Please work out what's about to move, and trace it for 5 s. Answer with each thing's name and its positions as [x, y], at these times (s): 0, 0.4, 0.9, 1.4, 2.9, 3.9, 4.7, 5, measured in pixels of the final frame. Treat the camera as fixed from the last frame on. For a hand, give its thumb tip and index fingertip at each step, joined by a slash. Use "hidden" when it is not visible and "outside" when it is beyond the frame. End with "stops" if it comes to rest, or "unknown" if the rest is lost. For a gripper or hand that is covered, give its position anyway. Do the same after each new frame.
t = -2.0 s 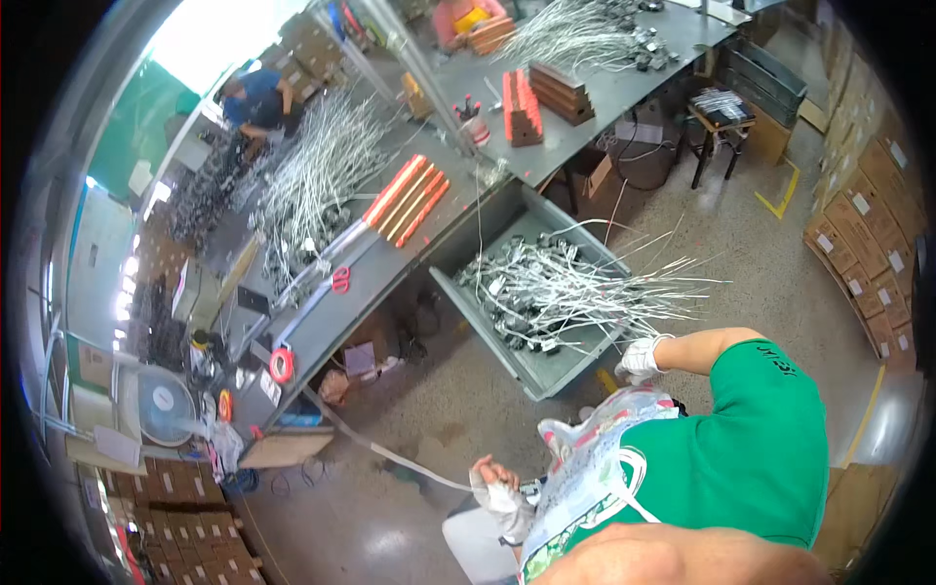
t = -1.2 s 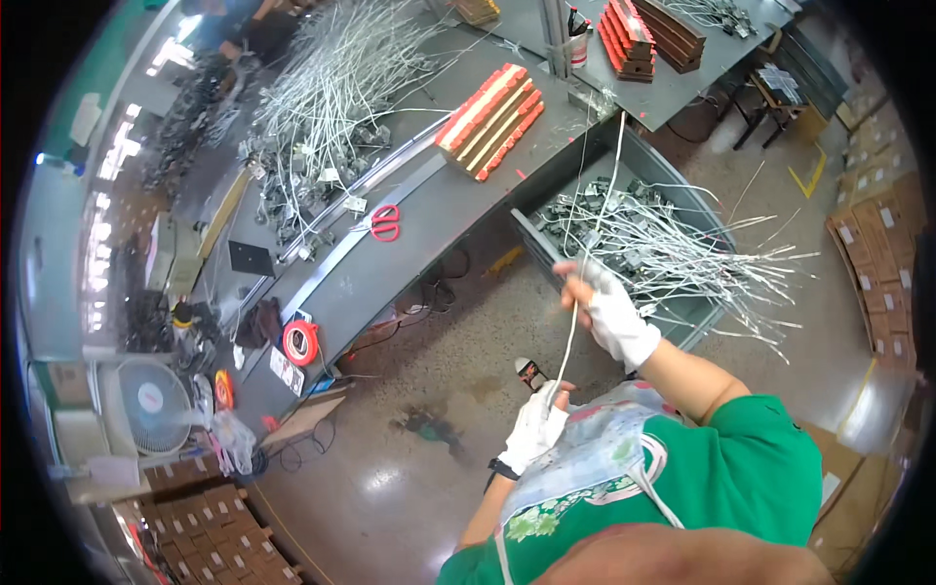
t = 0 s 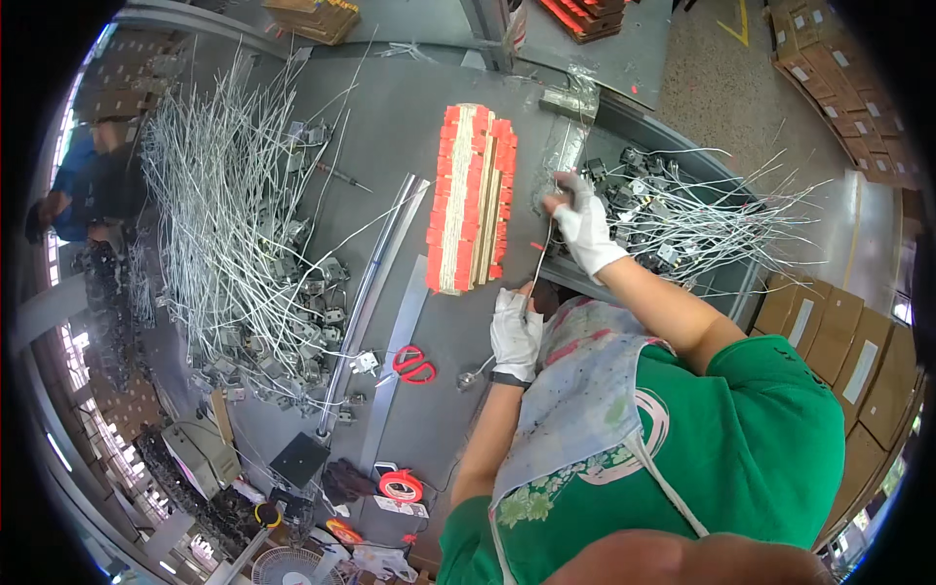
silver wire with metal switch block: [543, 252] [547, 253] [542, 259] [536, 269] [567, 347] hidden hidden hidden
silver wire with metal switch block: hidden hidden hidden hidden hidden [390, 438] [351, 449] [484, 344]
left hand: [530, 302]/[532, 282] [533, 301]/[536, 279] [531, 299]/[533, 280] [530, 305]/[531, 285] [545, 357]/[554, 342] [436, 462]/[424, 451] [399, 492]/[389, 483] [459, 392]/[456, 373]
right hand: [554, 190]/[555, 178] [502, 159]/[505, 171] [561, 243]/[564, 238] [545, 252]/[557, 229] [586, 315]/[633, 289] [334, 417]/[341, 411] [257, 330]/[245, 317] [510, 254]/[495, 238]

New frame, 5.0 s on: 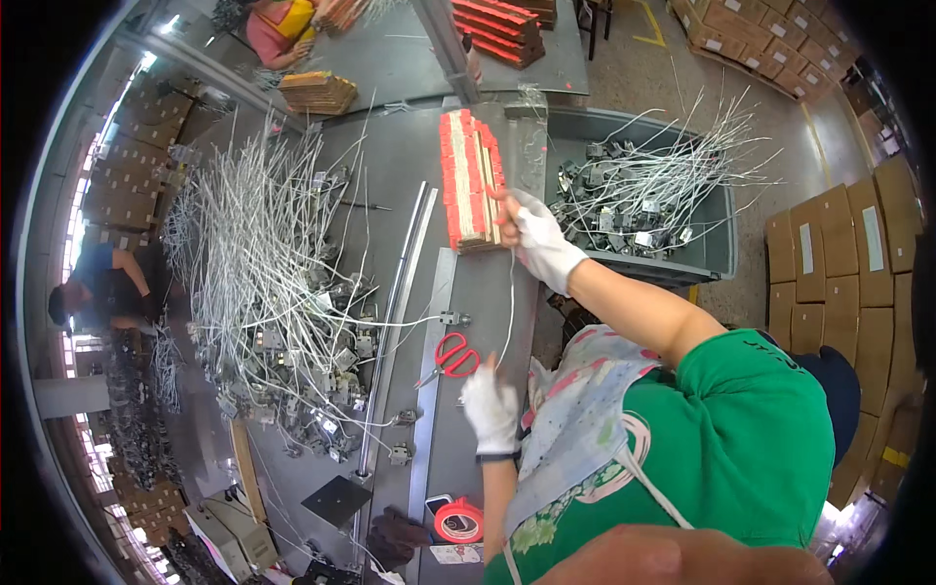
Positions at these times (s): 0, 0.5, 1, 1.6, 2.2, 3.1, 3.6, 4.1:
silver wire with metal switch block: [512, 300] [541, 233] [543, 238] [539, 237] [535, 238] hidden hidden hidden
silver wire with metal switch block: [358, 319] [358, 319] [358, 319] [358, 319] [358, 319] [358, 319] [363, 333] [411, 400]
left hand: [502, 378]/[493, 353] [542, 265]/[538, 250] [545, 264]/[543, 250] [542, 258]/[539, 246] [539, 263]/[532, 251] [422, 342]/[387, 329] [406, 328]/[398, 324] [465, 414]/[442, 398]
right hand: [508, 195]/[494, 194] [533, 170]/[522, 170] [553, 219]/[553, 218] [545, 217]/[551, 213] [541, 218]/[550, 211] [646, 163]/[658, 160] [606, 170]/[619, 159] [429, 386]/[418, 368]

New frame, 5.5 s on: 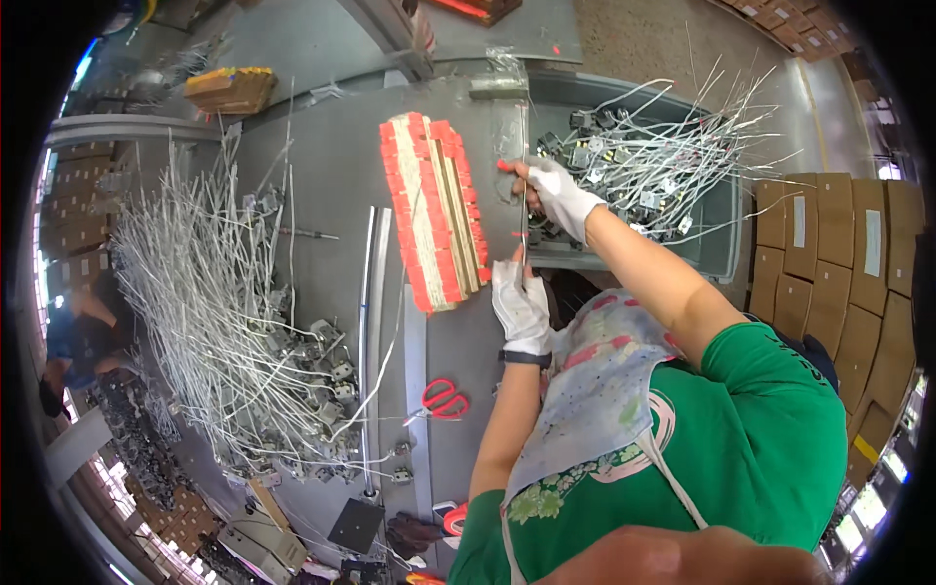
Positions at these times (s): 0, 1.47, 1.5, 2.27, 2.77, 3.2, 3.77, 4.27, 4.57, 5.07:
silver wire with metal switch block: [525, 234] [515, 311] [516, 305] hidden hidden hidden hidden hidden hidden hidden
silver wire with metal switch block: [395, 333] [395, 333] [395, 333] [395, 333] [478, 298] [526, 262] [528, 248] [532, 247] [534, 247] [537, 262]
left hand: [529, 270]/[523, 246] [519, 327]/[505, 302] [519, 332]/[507, 308] [384, 394]/[356, 394] [431, 384]/[432, 376] [523, 314]/[516, 296] [533, 273]/[524, 256] [533, 275]/[524, 256] [531, 295]/[523, 271] [532, 345]/[528, 320]
right hand: [516, 163]/[509, 168] [526, 289]/[528, 274] [524, 295]/[527, 276] [710, 131]/[708, 133] [489, 309]/[471, 271] [516, 218]/[506, 216] [535, 217]/[529, 221] [531, 226]/[529, 237] [532, 238]/[523, 236] [543, 255]/[543, 244]

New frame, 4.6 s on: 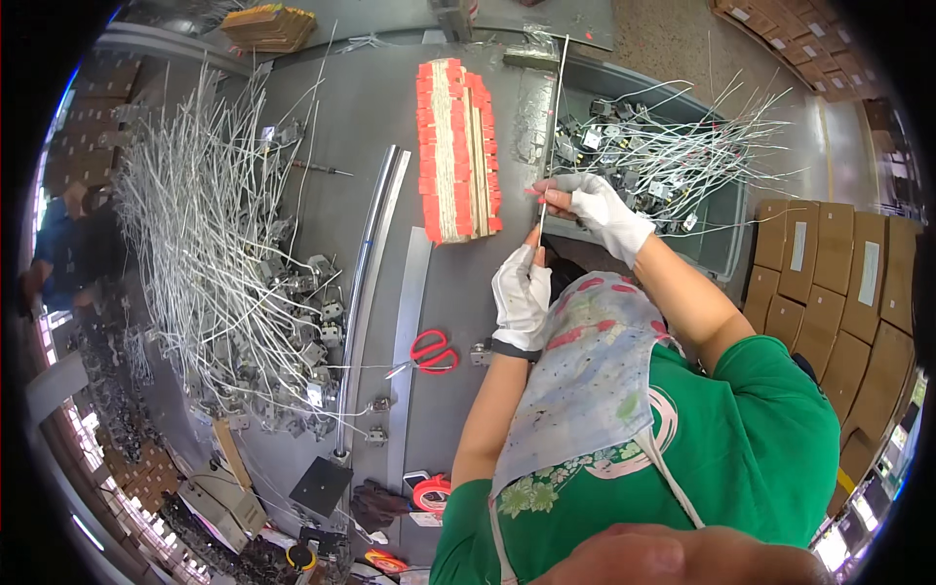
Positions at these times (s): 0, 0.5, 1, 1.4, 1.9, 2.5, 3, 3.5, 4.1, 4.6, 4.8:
silver wire with metal switch block: [543, 215] [546, 236] hidden hidden hidden hidden hidden hidden hidden hidden hidden
silver wire with metal switch block: hidden hidden hidden hidden hidden [275, 332] [453, 374] [516, 299] [518, 260] [524, 253] [528, 238]
silver wire with metal switch block: hidden hidden hidden hidden hidden hidden hidden [473, 184] [448, 151] stops
red-handled scissors: [429, 354] [429, 354] [463, 334] [421, 376] stops
left hand: [539, 250]/[534, 226] [537, 292]/[537, 264] [461, 335]/[442, 313] [352, 330]/[319, 324] [301, 312]/[270, 301] [288, 364]/[293, 348] [498, 401]/[503, 388] [508, 393]/[511, 384] [497, 351]/[501, 333] [512, 322]/[511, 308] [520, 298]/[520, 277]
right hand: [547, 194]/[537, 194] [561, 196]/[561, 188] [722, 140]/[718, 147] [673, 168]/[670, 172] [661, 205]/[659, 198] [481, 346]/[475, 330] [375, 328]/[377, 325] [529, 144]/[506, 138] [611, 77]/[594, 78] [533, 164]/[537, 154] [534, 167]/[537, 152]

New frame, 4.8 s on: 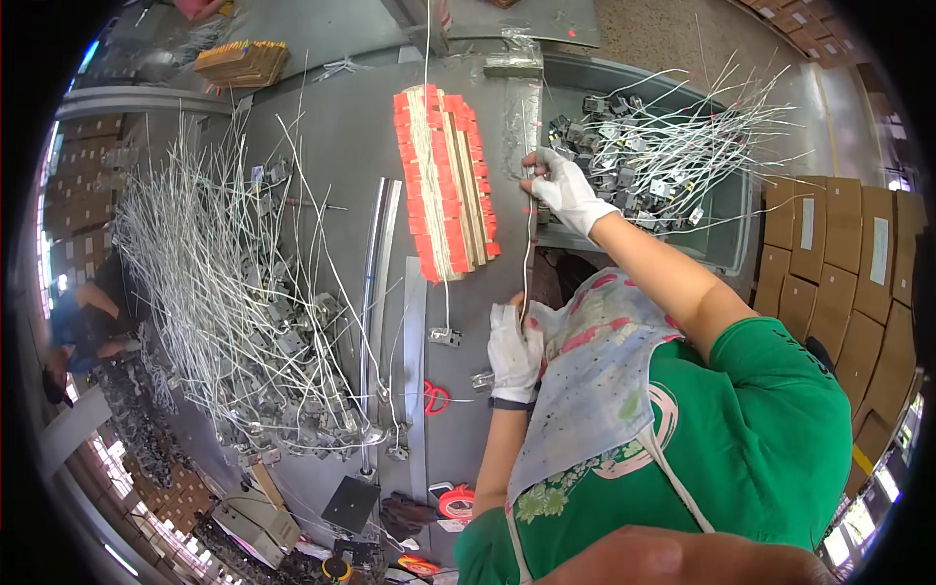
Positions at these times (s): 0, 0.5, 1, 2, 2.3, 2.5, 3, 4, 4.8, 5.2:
silver wire with metal switch block: [528, 256] [531, 230] [532, 230] [517, 257] [538, 277] [541, 310] hidden hidden hidden hidden
silver wire with metal switch block: [436, 183] [436, 183] [436, 183] [436, 183] [436, 183] [436, 183] [436, 183] [530, 226] [535, 231] [532, 259]
left hand: [525, 317]/[523, 296] [532, 245]/[528, 223] [529, 247]/[526, 224] [527, 285]/[517, 258] [535, 314]/[527, 295] [534, 316]/[534, 298] [450, 326]/[430, 324] [538, 262]/[530, 241] [541, 263]/[533, 243] [534, 294]/[524, 270]
right hand: [527, 182]/[530, 164] [510, 143]/[512, 134] [500, 140]/[501, 146] [543, 240]/[559, 207] [545, 287]/[573, 237] [550, 307]/[595, 275] [706, 129]/[716, 129] [518, 161]/[511, 165] [537, 212]/[544, 199] [542, 236]/[544, 215]

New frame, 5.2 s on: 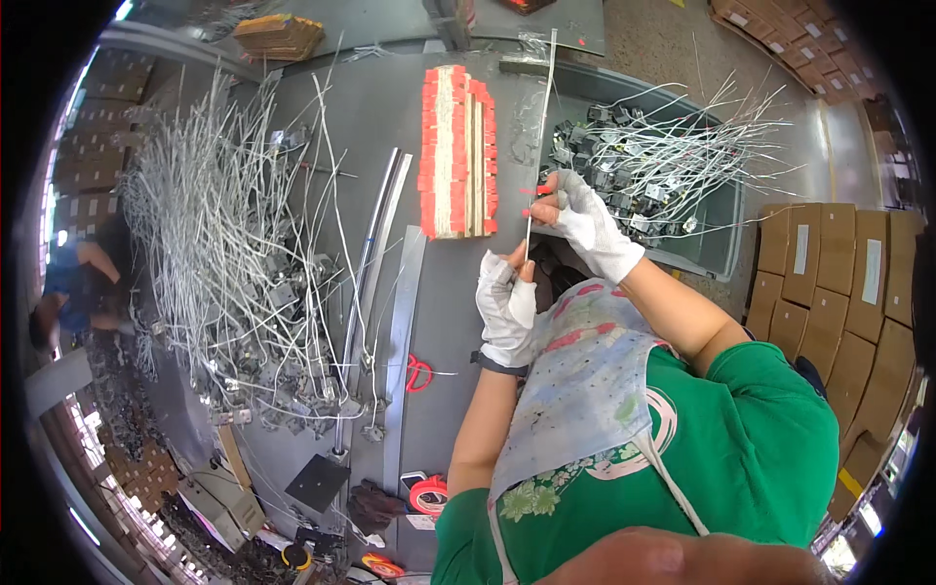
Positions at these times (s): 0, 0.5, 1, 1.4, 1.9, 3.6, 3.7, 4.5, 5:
silver wire with metal switch block: [528, 227] [545, 243] hidden hidden hidden hidden hidden hidden hidden
silver wire with metal switch block: hidden hidden [386, 316] [469, 301] [531, 215] [530, 230] [533, 242] [533, 267] hidden
silver wire with metal switch block: [339, 219] [339, 219] [339, 219] [339, 219] [339, 219] [339, 219] [339, 219] [339, 219] [363, 242]
left hand: [528, 264]/[520, 241] [528, 268]/[534, 253] [378, 350]/[367, 345] [455, 330]/[447, 305] [530, 245]/[524, 227] [534, 250]/[524, 229] [532, 258]/[523, 237] [529, 279]/[535, 262] [373, 331]/[364, 327]
right hand: [539, 208]/[543, 192] [556, 203]/[573, 180] [660, 135]/[656, 140] [474, 274]/[463, 244] [523, 144]/[515, 150] [540, 225]/[543, 214] [540, 241]/[544, 232] [533, 260]/[549, 229] [656, 179]/[650, 178]

